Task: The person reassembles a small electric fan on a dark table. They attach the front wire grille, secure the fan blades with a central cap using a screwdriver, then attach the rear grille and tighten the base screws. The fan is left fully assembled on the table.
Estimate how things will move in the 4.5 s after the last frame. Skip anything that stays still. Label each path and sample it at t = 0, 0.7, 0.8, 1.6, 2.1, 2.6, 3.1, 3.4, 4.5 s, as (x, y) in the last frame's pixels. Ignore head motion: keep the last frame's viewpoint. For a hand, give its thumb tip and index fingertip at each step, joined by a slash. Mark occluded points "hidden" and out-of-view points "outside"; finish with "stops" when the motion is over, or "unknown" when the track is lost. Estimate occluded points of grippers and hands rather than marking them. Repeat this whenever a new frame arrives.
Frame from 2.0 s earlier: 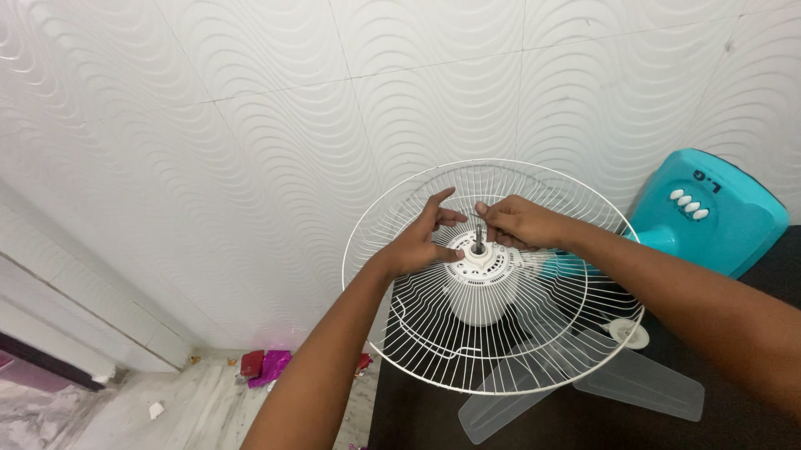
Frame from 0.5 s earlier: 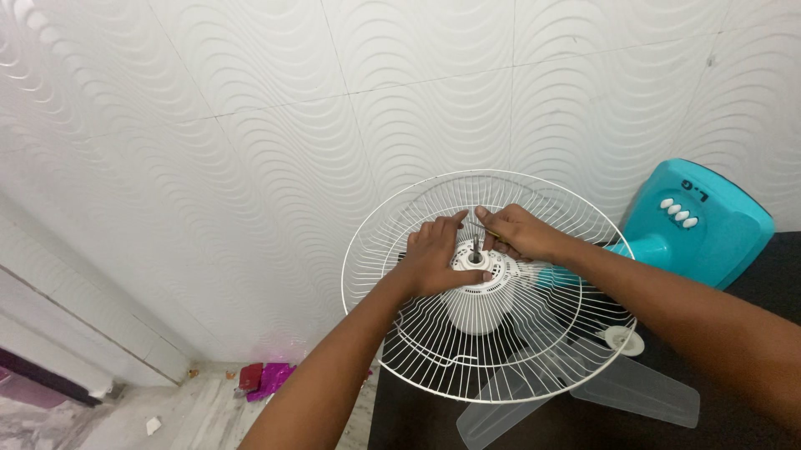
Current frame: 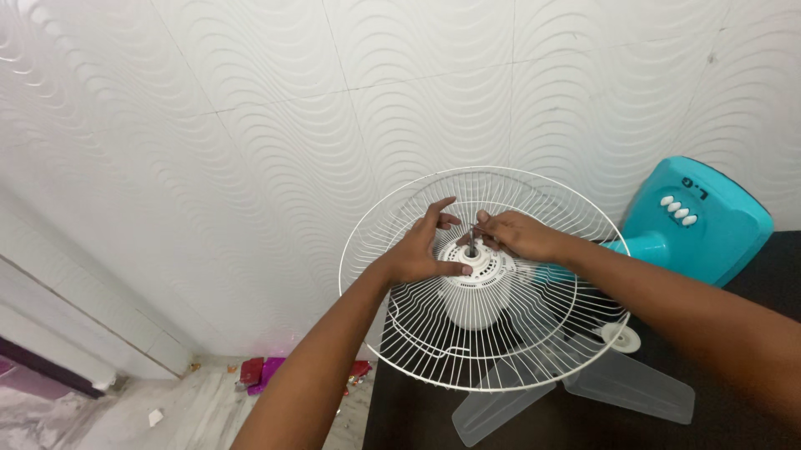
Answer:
yellow-handled screwdriver: (488, 234) (483, 230) (484, 231) (480, 230) (524, 205) (693, 327) hidden hidden (584, 316)
left hand: (469, 277)/(452, 199) (466, 268)/(445, 206) (473, 274)/(447, 211) (480, 279)/(455, 215) (475, 276)/(458, 220) (308, 287)/(321, 266) unknown
right hand: (475, 210)/(484, 252) (470, 205)/(482, 247) (469, 205)/(483, 245) (470, 204)/(483, 250) (510, 171)/(503, 223) (661, 301)/(655, 323) (621, 269)/(608, 275) (601, 270)/(580, 278) (572, 323)/(571, 310)

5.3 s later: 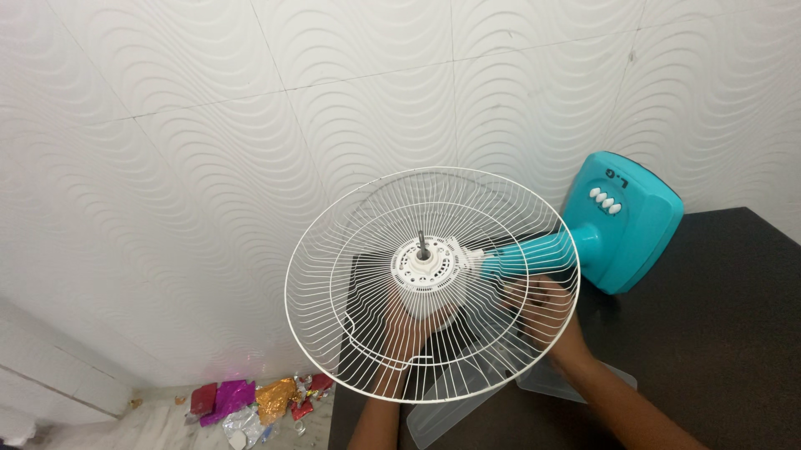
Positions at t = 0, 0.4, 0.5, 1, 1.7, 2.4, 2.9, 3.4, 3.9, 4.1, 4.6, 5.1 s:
yellow-handled screwdriver: (519, 288) (517, 288) (518, 289) (515, 291) (515, 291) (527, 298) (518, 296) (511, 295) (510, 292) (508, 289) (517, 282) (547, 260)
right hand: (513, 299)/(512, 288) (515, 309)/(512, 292) (514, 309)/(515, 289) (513, 312)/(512, 293) (518, 315)/(518, 297) (520, 309)/(519, 293) (514, 303)/(511, 286) (507, 299)/(500, 297) (508, 322)/(505, 301) (501, 318)/(498, 300) (527, 306)/(521, 288) (536, 268)/(547, 220)

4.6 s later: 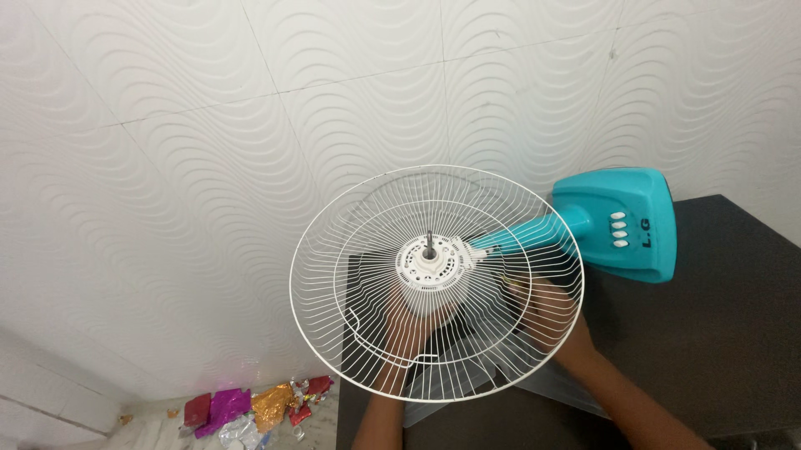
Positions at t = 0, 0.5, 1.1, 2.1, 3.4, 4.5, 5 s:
translucent three-blade propeller: (489, 347) (489, 347) (489, 347) (489, 347) (489, 347) (533, 399) outside
round white blade cap: hidden (551, 327) (551, 327) (551, 327) (601, 288) (627, 356) (649, 368)
yellow-handled screwdriver: (513, 283) (543, 260) (543, 252) (581, 302) (627, 294) (626, 344) (719, 317)
right hand: (524, 306)/(518, 289) (532, 269)/(542, 220) (543, 267)/(534, 244) (567, 314)/(554, 285) (598, 293)/(600, 274) (620, 357)/(603, 328) (689, 317)/(679, 290)

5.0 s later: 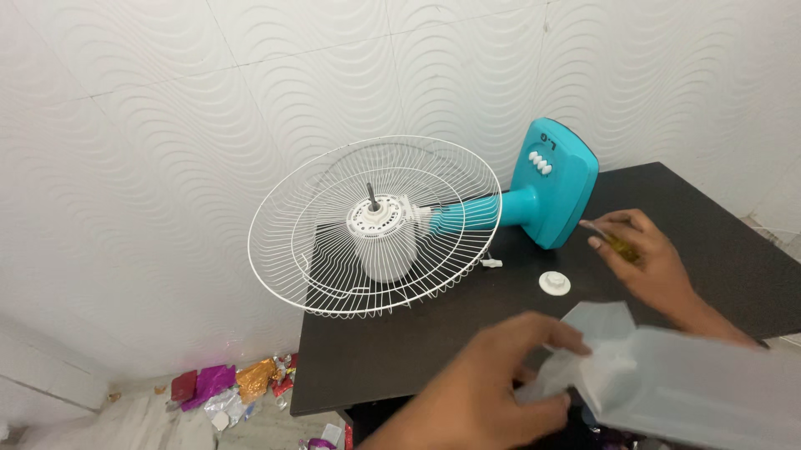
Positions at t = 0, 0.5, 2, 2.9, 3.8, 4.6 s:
translucent three-blade propeller: (601, 369) (348, 139) (375, 191) (365, 201) stops
round white blade cap: (554, 283) (554, 283) (505, 195) (357, 187) (364, 188) (362, 192)
yellow-handled screwdriver: (617, 244) (579, 265) (546, 192) (367, 165) (373, 159) (379, 162)
left hand: (550, 412)/(566, 358) (341, 154)/(343, 125) (379, 195)/(369, 166) (372, 211)/(353, 152) (371, 211)/(349, 199) (371, 212)/(341, 195)
right hand: (594, 246)/(588, 226) (558, 266)/(554, 253) (508, 211)/(511, 183) (363, 194)/(359, 179) (374, 169)/(361, 167) (367, 197)/(363, 160)

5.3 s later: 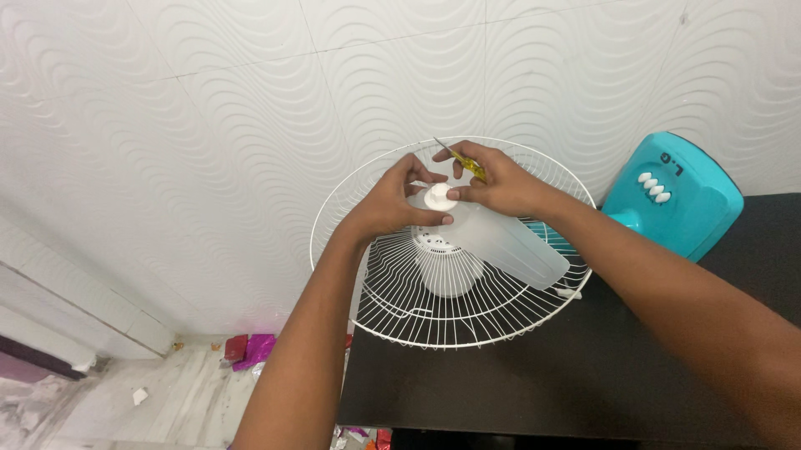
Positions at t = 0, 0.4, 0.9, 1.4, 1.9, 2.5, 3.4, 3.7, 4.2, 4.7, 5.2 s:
translucent three-blade propeller: (444, 210) (444, 211) (441, 213) (440, 211) (441, 211) (441, 212) (447, 213) (516, 245) stops
yellow-handled screwdriver: (466, 161) (438, 181) (438, 175) (437, 180) (446, 174) (443, 178) (465, 172) (533, 183) (655, 201) (790, 221) hidden
small white screw knob: (568, 292) (568, 292) (568, 292) (568, 292) (568, 292) (568, 292) (568, 292) (568, 292) (575, 302) (783, 213) hidden
left hand: (446, 224)/(431, 181) (450, 226)/(416, 134) (447, 227)/(415, 133) (448, 227)/(415, 132) (447, 228)/(418, 130) (446, 225)/(405, 125) (450, 226)/(431, 127) (448, 232)/(430, 174) (480, 364)/(481, 345) (289, 237)/(320, 243) (321, 274)/(319, 255)
right hand: (446, 201)/(437, 164) (438, 211)/(444, 184) (439, 205)/(453, 181) (442, 210)/(455, 187) (442, 208)/(446, 181) (439, 209)/(441, 191) (454, 195)/(457, 176) (670, 174)/(648, 186) (575, 309)/(573, 290) (745, 200)/(759, 217) (688, 239)/(716, 235)

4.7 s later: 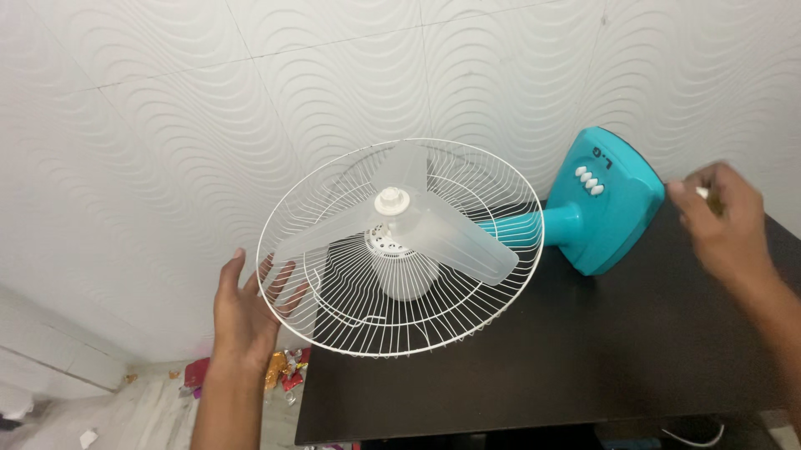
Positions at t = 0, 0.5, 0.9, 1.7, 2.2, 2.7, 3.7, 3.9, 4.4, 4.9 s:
teal table fan with white wire grille: (402, 244) (410, 250) (444, 253) (439, 255) (440, 254) (442, 250) (459, 221) stops
yellow-handled screwdriver: (711, 200) hidden hidden (786, 211) (551, 182) (556, 192) (588, 179) (597, 183) (587, 183) (580, 185)
small white screw knob: (702, 193) hidden hidden outside (527, 201) (529, 203) (561, 186) (567, 192) (558, 197) (559, 199)
left hand: (237, 249)/(275, 253) (275, 285)/(273, 265) (309, 323)/(297, 303) (301, 301)/(293, 285) (306, 302)/(298, 284) (307, 303)/(297, 284) (304, 265)/(295, 258) (306, 263)/(297, 257) stops
right hand: (672, 183)/(686, 198) (627, 223)/(652, 217) (650, 311)/(685, 287) (790, 203)/(784, 182) (540, 210)/(530, 196) (535, 210)/(537, 193) (586, 194)/(567, 176) (587, 192)/(571, 180) (593, 195)/(576, 181) (597, 204)/(578, 189)

